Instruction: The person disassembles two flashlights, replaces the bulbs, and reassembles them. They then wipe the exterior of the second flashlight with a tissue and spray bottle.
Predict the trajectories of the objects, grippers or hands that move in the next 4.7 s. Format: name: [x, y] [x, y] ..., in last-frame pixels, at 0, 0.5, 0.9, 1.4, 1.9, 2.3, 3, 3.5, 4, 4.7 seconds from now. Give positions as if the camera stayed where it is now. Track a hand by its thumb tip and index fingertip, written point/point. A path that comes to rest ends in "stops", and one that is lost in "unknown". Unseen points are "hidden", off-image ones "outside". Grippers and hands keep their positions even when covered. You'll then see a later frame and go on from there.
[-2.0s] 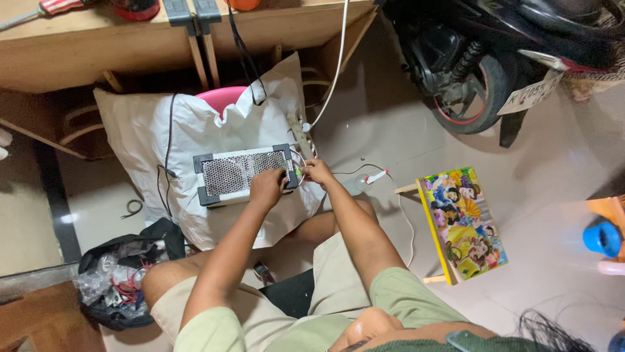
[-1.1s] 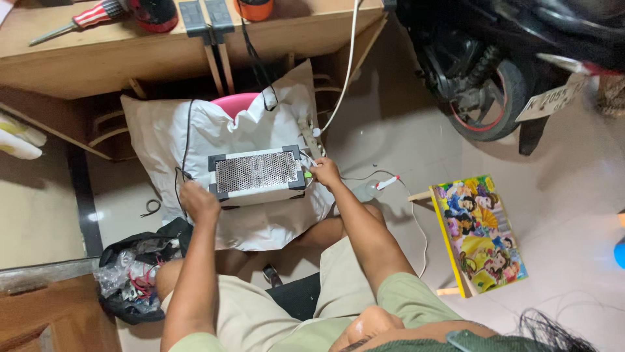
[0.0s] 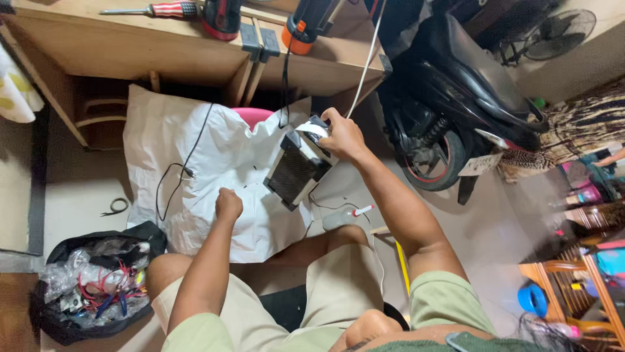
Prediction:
white and black box device with mesh panel: [300, 166] [331, 171] [346, 175] [354, 172] [350, 174] [337, 178] [337, 178] [339, 184] stops
left hand: [233, 186]/[228, 190] [231, 199]/[233, 193] [232, 202]/[235, 202] [237, 205]/[239, 207] [235, 214]/[233, 212] [231, 217]/[222, 214] [234, 205]/[234, 203] [232, 188]/[232, 188] [240, 172]/[235, 167] [243, 114]/[223, 105]
right hand: [322, 140]/[325, 118] [365, 152]/[366, 131] [376, 157]/[375, 138] [387, 156]/[387, 138] [380, 160]/[379, 148] [358, 170]/[360, 160] [349, 173]/[355, 159] [280, 218]/[279, 200] [268, 226]/[264, 213] [267, 224]/[263, 211]

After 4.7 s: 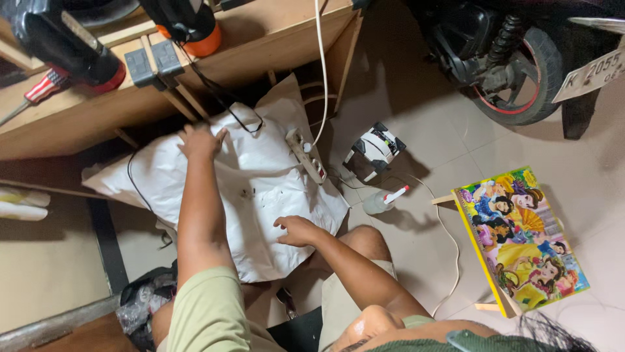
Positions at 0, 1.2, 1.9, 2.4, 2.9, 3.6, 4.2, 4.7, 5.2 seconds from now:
black flashlight with side panel: [179, 15] [179, 15] outside outside [186, 107] [210, 204] [205, 228] [202, 227] [207, 225]
orange flashlight lens ring: [202, 42] [202, 42] [208, 46] [214, 44] [257, 112] [273, 193] [262, 199] stops
left hand: [225, 130]/[206, 127] [256, 189]/[247, 171] [182, 24]/[113, 4] [165, 10]/[148, 3] [181, 134]/[187, 120] [219, 217]/[217, 201] [169, 223]/[184, 210] [170, 217]/[191, 210] [181, 217]/[194, 211]
right hand: [279, 242]/[276, 225] [288, 245]/[277, 224] [276, 245]/[272, 221] [273, 242]/[268, 223] [269, 217]/[268, 199] [247, 226]/[260, 180] [249, 206]/[253, 185] [246, 235]/[239, 182] [253, 233]/[245, 176]

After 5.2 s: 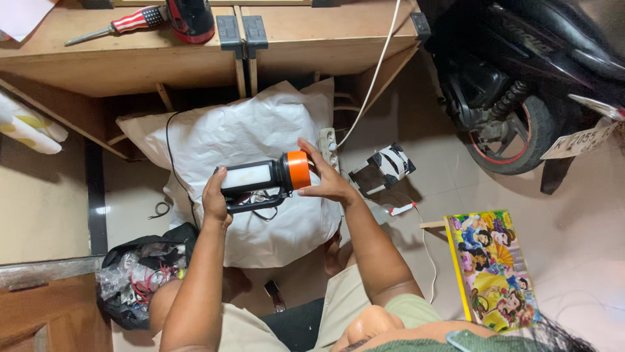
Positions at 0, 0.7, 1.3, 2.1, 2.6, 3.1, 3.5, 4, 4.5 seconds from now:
black flashlight with side panel: [256, 178] [256, 178] [261, 169] [257, 182] [279, 192] [283, 188] [276, 186] [273, 183] [269, 177]
orange flashlight lens ring: [298, 170] [299, 170] [302, 166] [281, 175] [292, 165] [296, 171] [293, 170] [292, 170] [293, 165]
silver cone reflector: hidden hidden hidden [285, 174] [295, 161] stops
left hand: [220, 170]/[230, 169] [219, 170]/[230, 168] [285, 199]/[267, 182] [271, 198]/[252, 162] [272, 209]/[268, 169] [287, 201]/[269, 170] [280, 195]/[268, 169] [278, 192]/[267, 167] [277, 189]/[267, 164]
right hand: [301, 192]/[301, 142] [302, 169]/[298, 144] [294, 169]/[303, 145] [274, 197]/[290, 148] [286, 169]/[302, 137] [294, 178]/[302, 141] [296, 186]/[293, 147] [286, 180]/[294, 142] [296, 172]/[301, 144]

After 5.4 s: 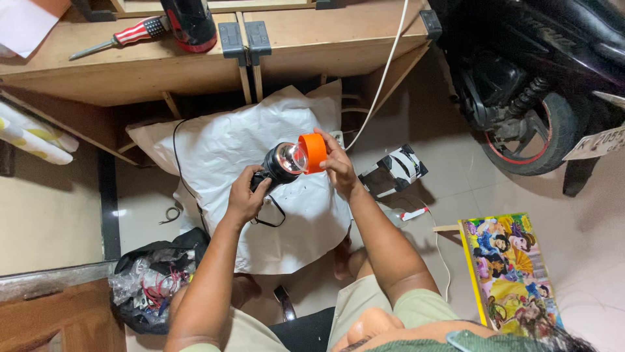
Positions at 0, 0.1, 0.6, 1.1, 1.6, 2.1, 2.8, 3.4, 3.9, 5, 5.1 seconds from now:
black flashlight with side panel: [274, 170] [274, 171] [268, 174] [262, 179] [262, 182] [259, 184] [259, 181] [267, 186] [273, 193] [271, 203] [271, 203]
orange flashlight lens ring: [312, 153] [312, 153] [313, 152] [302, 169] [298, 194] [285, 183] stops
silver cone reflector: [290, 157] [290, 158] [274, 161] [267, 172] [267, 177] [269, 179] [284, 173] [307, 165] [316, 167] [319, 174] [320, 174]
left hand: [268, 181]/[262, 172] [267, 180]/[261, 171] [244, 172]/[250, 173] [234, 170]/[243, 176] [239, 169]/[244, 180] [239, 169]/[242, 180] [239, 167]/[239, 177] [247, 170]/[245, 182] [252, 175]/[248, 186] [252, 183]/[250, 194] [253, 183]/[250, 194]
right hand: [327, 166]/[315, 131] [326, 164]/[314, 132] [332, 144]/[306, 142] [317, 158]/[298, 160] [296, 186]/[308, 182] [294, 157]/[294, 143] [278, 194]/[286, 149] [319, 147]/[300, 156] [325, 136]/[302, 163] [326, 139]/[302, 185] [327, 138]/[302, 184]

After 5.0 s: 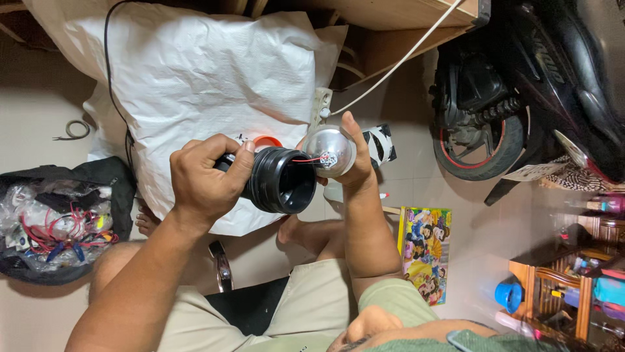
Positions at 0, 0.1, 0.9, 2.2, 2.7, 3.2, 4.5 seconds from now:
black flashlight with side panel: [270, 178] [271, 178] [273, 181] [272, 182] [270, 181] [271, 179] [259, 156]
silver cone reflector: [330, 152] [331, 151] [333, 155] [332, 157] [335, 164] [327, 170] [287, 159]
left hand: [251, 144]/[240, 158] [252, 145]/[240, 158] [255, 150]/[246, 162] [252, 149]/[242, 162] [242, 147]/[241, 156] [242, 146]/[243, 155] [240, 129]/[240, 142]
right hand: [354, 113]/[302, 157] [354, 112]/[302, 157] [356, 113]/[305, 155] [358, 116]/[305, 158] [371, 156]/[310, 145] [357, 185]/[316, 137] [278, 192]/[285, 125]

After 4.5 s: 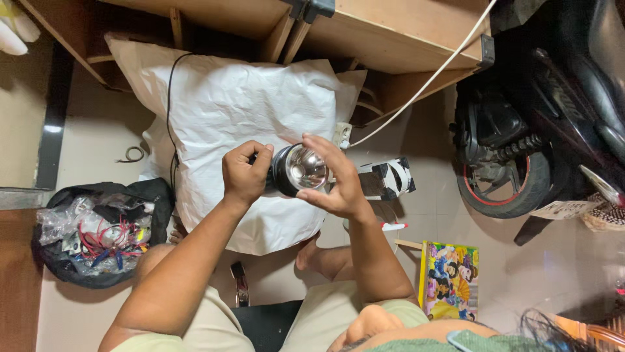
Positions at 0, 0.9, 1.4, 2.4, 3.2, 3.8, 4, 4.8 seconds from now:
black flashlight with side panel: [284, 170] [303, 179] [305, 178] [322, 191] [336, 207] [337, 205] [336, 204] [331, 189]
silver cone reflector: [308, 168] [337, 143] [337, 136] [335, 145] [350, 192] [352, 186] [353, 183] [349, 158]
left hand: [270, 147]/[269, 158] [282, 175]/[301, 158] [281, 166]/[294, 166] [304, 188]/[317, 191] [319, 252]/[316, 233] [322, 246]/[320, 234] [323, 241]/[325, 232] [320, 212]/[326, 211]
right hand: [299, 196]/[306, 141] [351, 154]/[328, 125] [348, 148]/[325, 126] [349, 145]/[315, 138] [383, 214]/[335, 183] [381, 209]/[334, 178] [379, 205]/[334, 175] [374, 167]/[331, 141]

